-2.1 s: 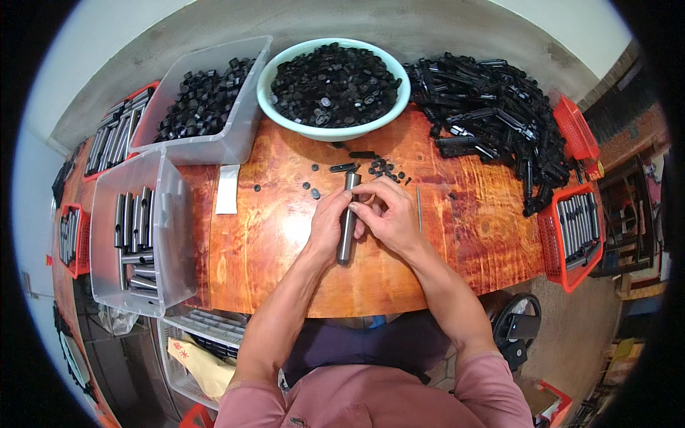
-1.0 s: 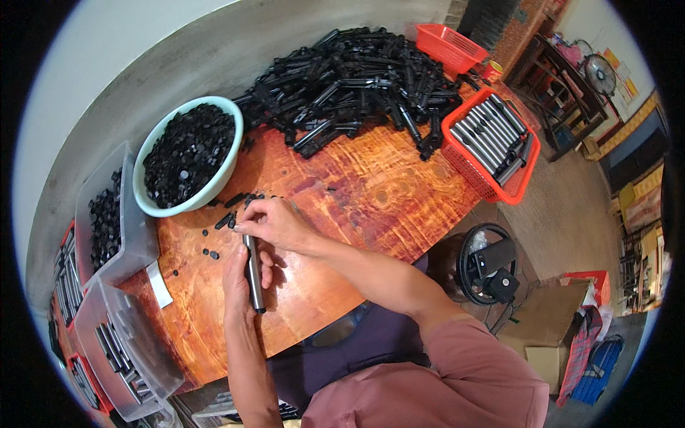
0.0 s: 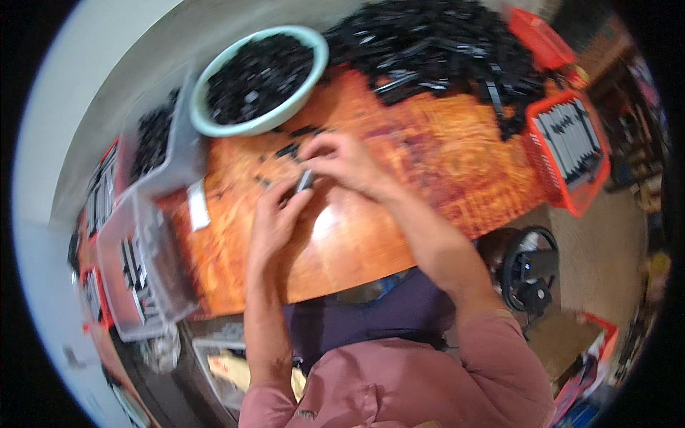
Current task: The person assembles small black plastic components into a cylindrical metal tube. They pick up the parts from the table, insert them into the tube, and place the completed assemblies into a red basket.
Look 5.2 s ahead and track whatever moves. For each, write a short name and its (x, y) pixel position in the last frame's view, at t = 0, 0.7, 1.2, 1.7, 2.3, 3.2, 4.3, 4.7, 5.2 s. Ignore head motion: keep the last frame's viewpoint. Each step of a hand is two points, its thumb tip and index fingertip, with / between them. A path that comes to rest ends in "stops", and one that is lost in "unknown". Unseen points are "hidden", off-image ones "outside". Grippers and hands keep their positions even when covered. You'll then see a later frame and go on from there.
dark gray metal tube: (296, 189) (288, 220) (292, 221) (294, 224) (298, 227) (287, 244) (293, 249) (284, 228) (293, 221)
left hand: (308, 192)/(310, 187) (297, 224)/(286, 204) (301, 226)/(291, 209) (307, 226)/(295, 214) (309, 229)/(298, 219) (259, 221)/(283, 214) (283, 235)/(296, 213) (294, 234)/(282, 209) (298, 226)/(292, 209)
right hand: (307, 166)/(303, 161) (313, 204)/(306, 199) (297, 193)/(296, 190) (282, 175)/(290, 174) (283, 181)/(291, 180) (289, 165)/(300, 176) (288, 167)/(298, 176) (285, 187)/(293, 195) (310, 204)/(306, 200)

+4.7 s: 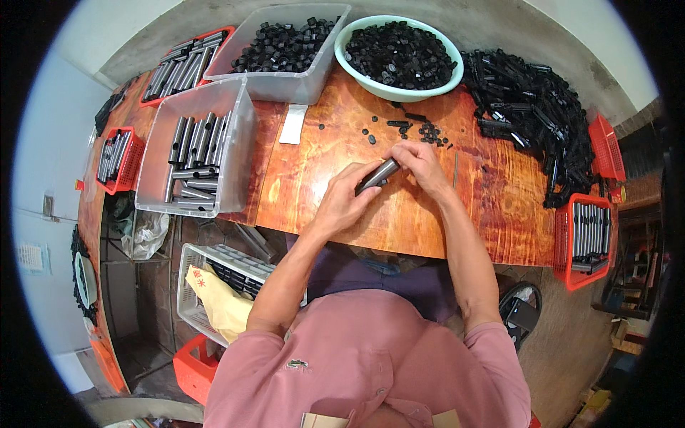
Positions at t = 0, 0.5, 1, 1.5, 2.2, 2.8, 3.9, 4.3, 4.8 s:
dark gray metal tube: (370, 181) (375, 180) (374, 184) (373, 189) (376, 187) (369, 189) (372, 196) (370, 176) (374, 184)
left hand: (377, 190)/(378, 165) (379, 186)/(383, 170) (379, 192)/(378, 176) (382, 195)/(380, 177) (381, 197)/(380, 179) (364, 165)/(383, 168) (378, 182)/(387, 179) (375, 185)/(376, 164) (379, 193)/(381, 173)
right hand: (391, 150)/(389, 160) (395, 174)/(391, 169) (378, 148)/(383, 156) (380, 147)/(384, 151) (391, 145)/(392, 150) (401, 153)/(403, 155) (399, 153)/(402, 155) (392, 164)/(390, 162) (391, 178)/(387, 174)

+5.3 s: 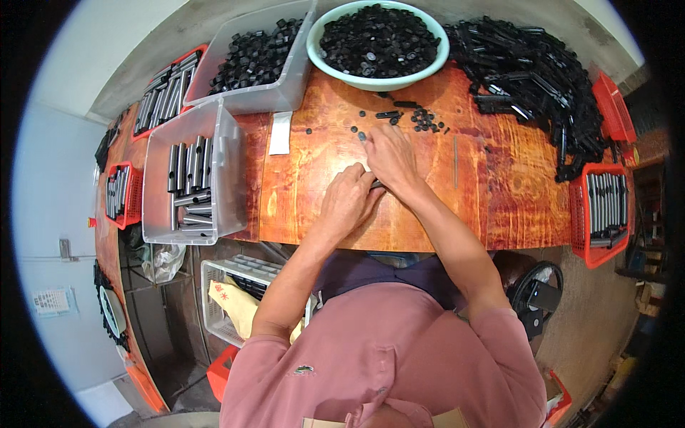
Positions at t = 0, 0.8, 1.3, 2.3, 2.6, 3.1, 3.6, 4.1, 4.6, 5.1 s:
dark gray metal tube: (370, 185) (376, 193) (372, 198) (402, 205) (387, 201) (616, 175) (612, 217) (616, 234) stops
left hand: (379, 190)/(375, 178) (379, 196)/(378, 180) (357, 173)/(378, 166) (408, 219)/(408, 194) (392, 191)/(397, 173) (406, 211)/(412, 203) (403, 210)/(408, 207) (391, 203)/(393, 197) (428, 230)/(437, 208) (436, 226)/(444, 203)
right hand: (368, 140)/(373, 139) (375, 140)/(379, 139) (410, 188)/(409, 190) (402, 227)/(411, 208) (397, 232)/(408, 212) (612, 194)/(618, 192) (611, 213)/(614, 209) (623, 246)/(627, 244) (526, 299)/(551, 289) (503, 297)/(518, 269)

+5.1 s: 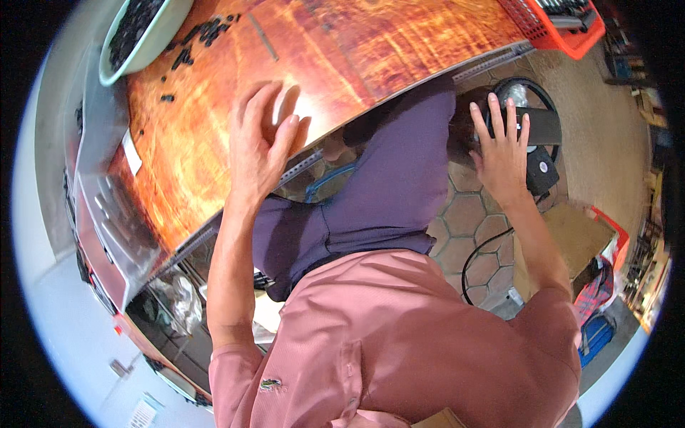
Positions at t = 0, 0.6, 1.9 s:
left hand: (291, 119)/(278, 88) (294, 106)/(275, 78) (452, 153)/(446, 122)
right hand: (479, 152)/(474, 106) (495, 137)/(479, 96) (561, 128)/(569, 132)

